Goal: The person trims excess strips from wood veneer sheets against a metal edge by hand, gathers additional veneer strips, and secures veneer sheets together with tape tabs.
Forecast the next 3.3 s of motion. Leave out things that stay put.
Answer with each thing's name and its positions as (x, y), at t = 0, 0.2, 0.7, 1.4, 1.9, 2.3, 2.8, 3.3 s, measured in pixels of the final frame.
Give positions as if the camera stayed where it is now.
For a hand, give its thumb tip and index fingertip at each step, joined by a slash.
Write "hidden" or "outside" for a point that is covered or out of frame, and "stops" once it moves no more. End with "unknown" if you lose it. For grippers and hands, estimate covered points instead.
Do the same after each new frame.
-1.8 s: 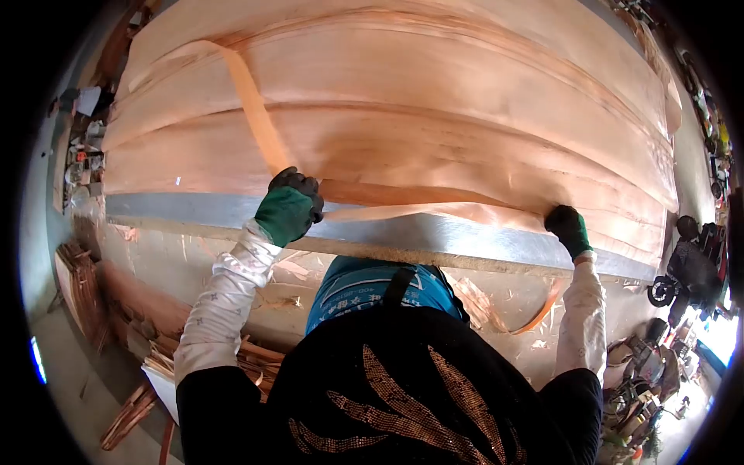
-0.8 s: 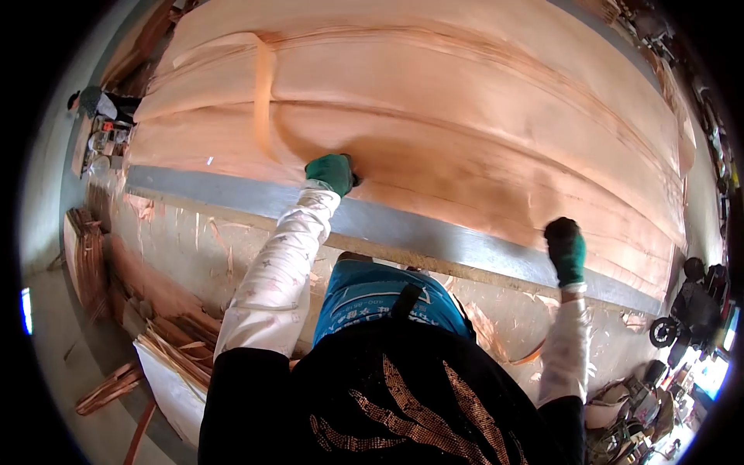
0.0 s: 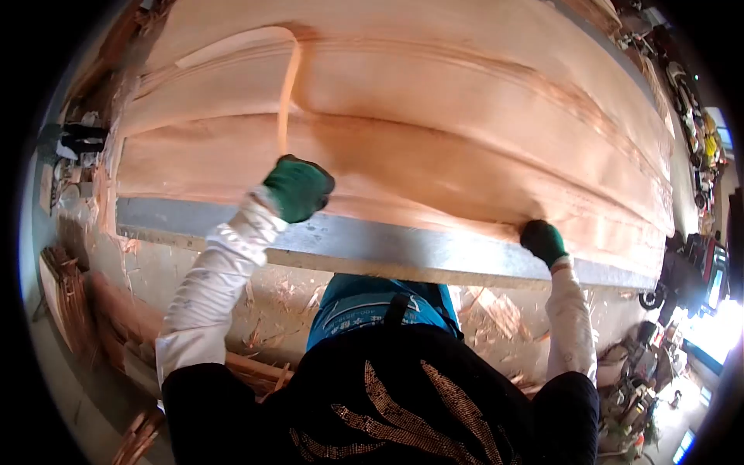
long narrow veneer strip: (343, 206) (340, 219) (352, 217) (338, 206) (295, 198) (244, 193) (192, 218) (269, 227)
left hand: (319, 203)/(318, 196) (282, 228)/(289, 205) (264, 232)/(267, 197) (274, 187)/(262, 181) (281, 186)/(270, 179) (192, 188)/(193, 183) (119, 207)/(122, 200) (127, 198)/(127, 193)
right hand: (526, 235)/(529, 236) (525, 233)/(529, 235) (524, 234)/(530, 236) (524, 233)/(528, 236) (316, 214)/(316, 209) (314, 193)/(325, 197) (325, 194)/(334, 194) (330, 194)/(338, 196)

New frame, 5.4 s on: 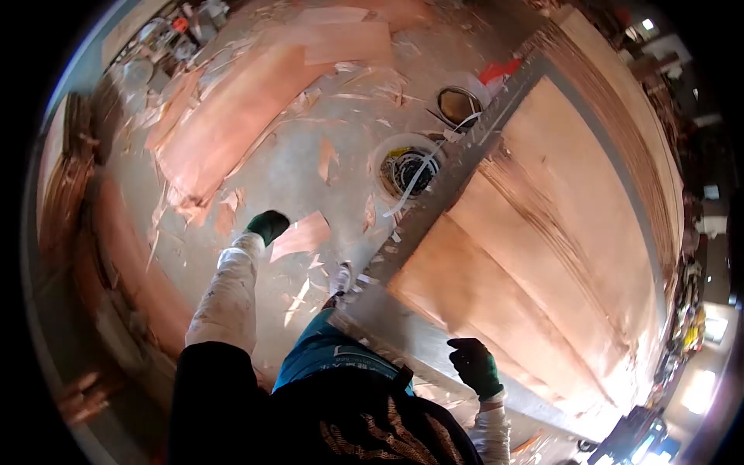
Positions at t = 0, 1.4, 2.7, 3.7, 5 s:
long white tape strip: (423, 166) (457, 128) (442, 109) (422, 137) hidden
left hand: (282, 232)/(279, 226) (424, 151)/(425, 157) (392, 117)/(400, 125) (445, 117)/(457, 106) (414, 462)/(427, 460)
right hand: (456, 357)/(456, 346) (439, 235)/(443, 220) (414, 138)/(418, 134) (462, 104)/(464, 107) outside

